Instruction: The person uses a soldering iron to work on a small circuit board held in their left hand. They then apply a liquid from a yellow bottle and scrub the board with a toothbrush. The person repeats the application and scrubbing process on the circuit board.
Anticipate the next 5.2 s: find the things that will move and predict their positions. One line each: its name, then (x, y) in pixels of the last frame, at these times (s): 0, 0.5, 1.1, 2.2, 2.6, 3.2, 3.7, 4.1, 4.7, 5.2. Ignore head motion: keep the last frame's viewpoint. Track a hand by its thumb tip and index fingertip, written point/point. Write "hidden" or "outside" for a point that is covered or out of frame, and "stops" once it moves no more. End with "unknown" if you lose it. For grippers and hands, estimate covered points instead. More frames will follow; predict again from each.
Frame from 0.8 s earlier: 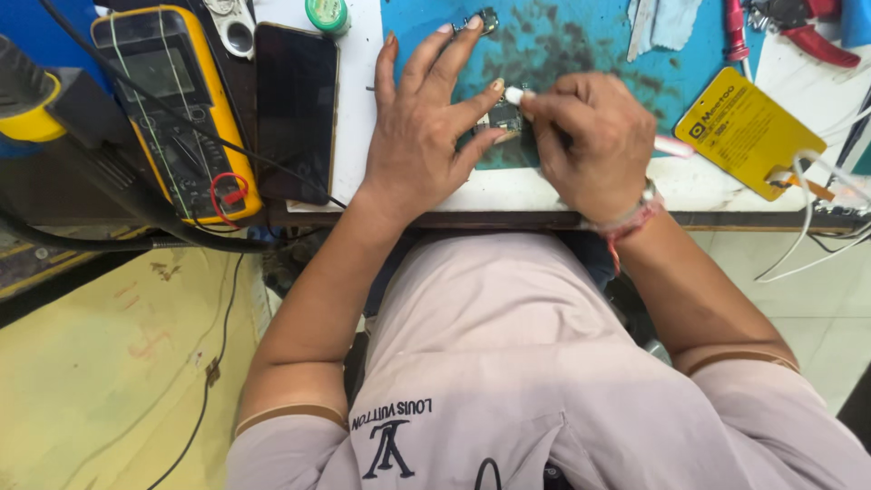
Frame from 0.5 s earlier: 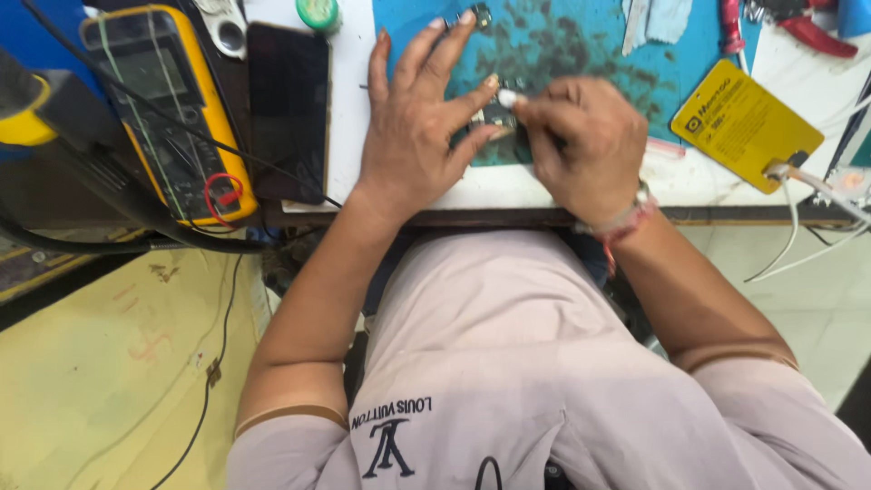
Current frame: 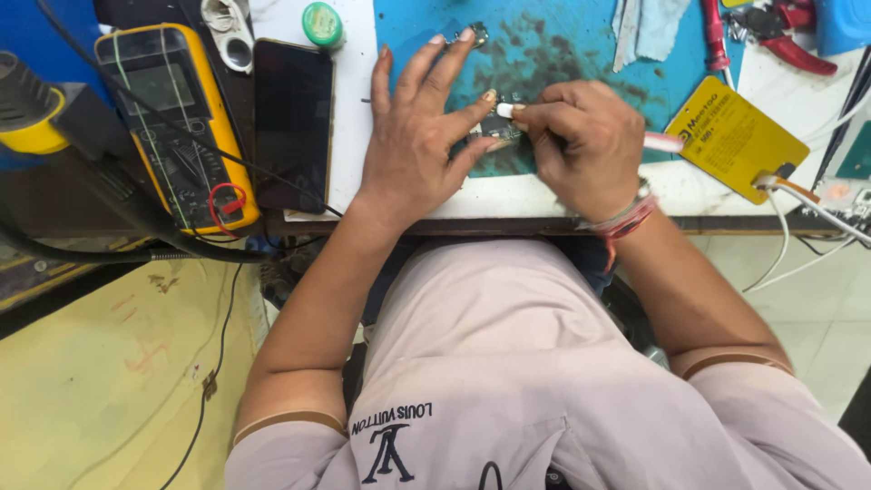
white and pink toothbrush: (588, 128) (595, 102) (592, 103) (595, 102) (603, 100) (624, 108) (585, 147) (584, 163) (581, 159) (602, 92)
left hand: (500, 145)/(494, 102) (496, 146)/(491, 103) (499, 147)/(492, 105) (496, 145)/(489, 101) (498, 145)/(491, 100) (496, 145)/(487, 102) (497, 142)/(486, 98) (494, 141)/(483, 97) (495, 138)/(481, 93) (335, 130)/(229, 82)
right hand: (538, 122)/(528, 119) (540, 121)/(521, 123) (548, 122)/(529, 123) (539, 112)/(524, 115) (542, 113)/(526, 112) (555, 114)/(546, 111) (533, 127)/(533, 122) (530, 126)/(529, 119) (524, 133)/(517, 124) (544, 122)/(559, 95)

